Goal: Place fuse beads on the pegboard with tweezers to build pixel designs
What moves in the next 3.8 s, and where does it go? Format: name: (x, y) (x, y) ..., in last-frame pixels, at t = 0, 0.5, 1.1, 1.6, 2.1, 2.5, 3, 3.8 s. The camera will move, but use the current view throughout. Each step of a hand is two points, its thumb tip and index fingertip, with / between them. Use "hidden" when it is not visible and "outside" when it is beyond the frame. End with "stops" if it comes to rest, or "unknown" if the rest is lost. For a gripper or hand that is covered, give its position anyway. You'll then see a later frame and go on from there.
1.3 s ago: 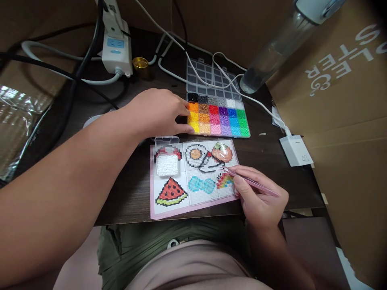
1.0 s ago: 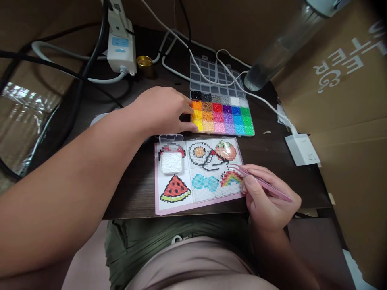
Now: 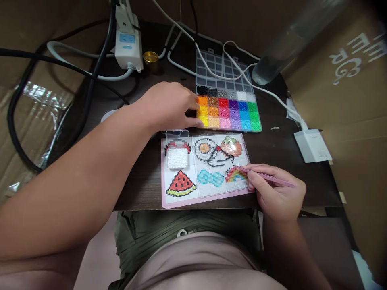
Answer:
pink tweezers: (266, 177) (261, 176) (261, 176) (258, 173) (259, 173) (260, 173) (257, 173) (255, 171)
right hand: (244, 170)/(243, 170) (242, 170)/(241, 169) (242, 169)/(241, 169) (239, 167)/(238, 168) (239, 166)/(238, 168) (239, 167)/(238, 167) (238, 166)/(237, 166) (236, 166)/(236, 164)

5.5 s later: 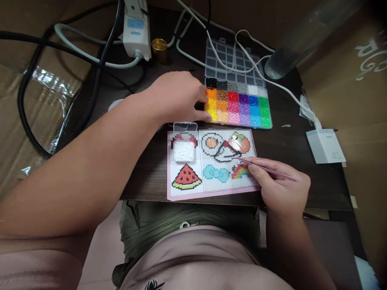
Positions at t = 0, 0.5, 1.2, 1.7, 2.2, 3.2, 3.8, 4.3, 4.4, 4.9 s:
right hand: (243, 160)/(245, 161) (243, 161)/(243, 160) (240, 161)/(240, 161) (253, 161)/(252, 164) (251, 161)/(250, 163) (252, 159)/(249, 160) stops

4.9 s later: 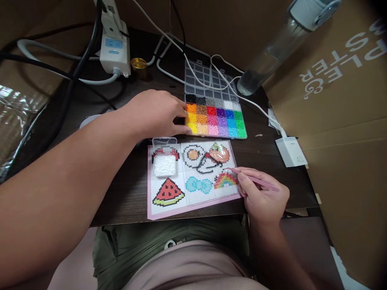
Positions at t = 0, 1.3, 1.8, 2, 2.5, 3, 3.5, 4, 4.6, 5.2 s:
pink tweezers: (252, 180) (242, 177) (243, 178) (243, 178) (243, 178) (253, 179) (253, 178) (250, 178) (243, 176) (242, 177)
right hand: (235, 169)/(233, 172) (225, 173)/(225, 171) (226, 174)/(226, 171) (226, 174)/(225, 172) (227, 174)/(226, 172) (237, 174)/(237, 172) (235, 173)/(234, 172) (233, 173)/(233, 172) (227, 171)/(226, 172) (227, 173)/(225, 171)

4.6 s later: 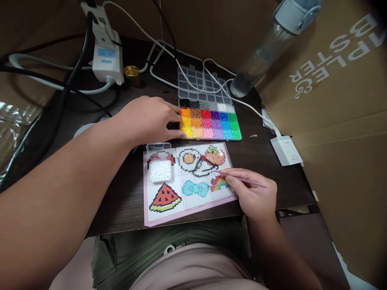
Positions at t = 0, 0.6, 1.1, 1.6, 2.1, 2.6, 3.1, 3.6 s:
right hand: (223, 174)/(222, 174) (223, 175)/(221, 173) (230, 170)/(229, 170) (228, 170)/(227, 171) (227, 170)/(227, 171) (226, 180)/(223, 182) (225, 179)/(221, 180) (228, 178)/(225, 181)

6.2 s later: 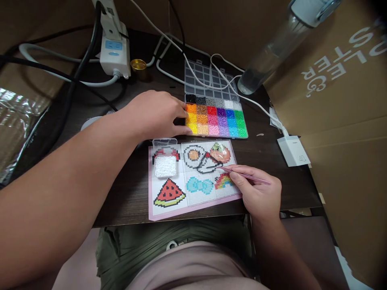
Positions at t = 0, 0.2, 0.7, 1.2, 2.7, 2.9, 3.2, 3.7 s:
right hand: (227, 170)/(227, 170) (227, 171)/(226, 170) (229, 173)/(230, 174) (230, 177)/(230, 178) (228, 171)/(228, 170) stops

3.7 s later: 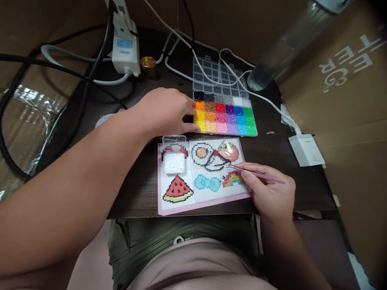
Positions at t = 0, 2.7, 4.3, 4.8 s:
pink tweezers: (257, 174) (249, 181) stops
right hand: (236, 167)/(237, 168) (227, 174)/(225, 176) (223, 173)/(220, 174) (224, 172)/(222, 175)

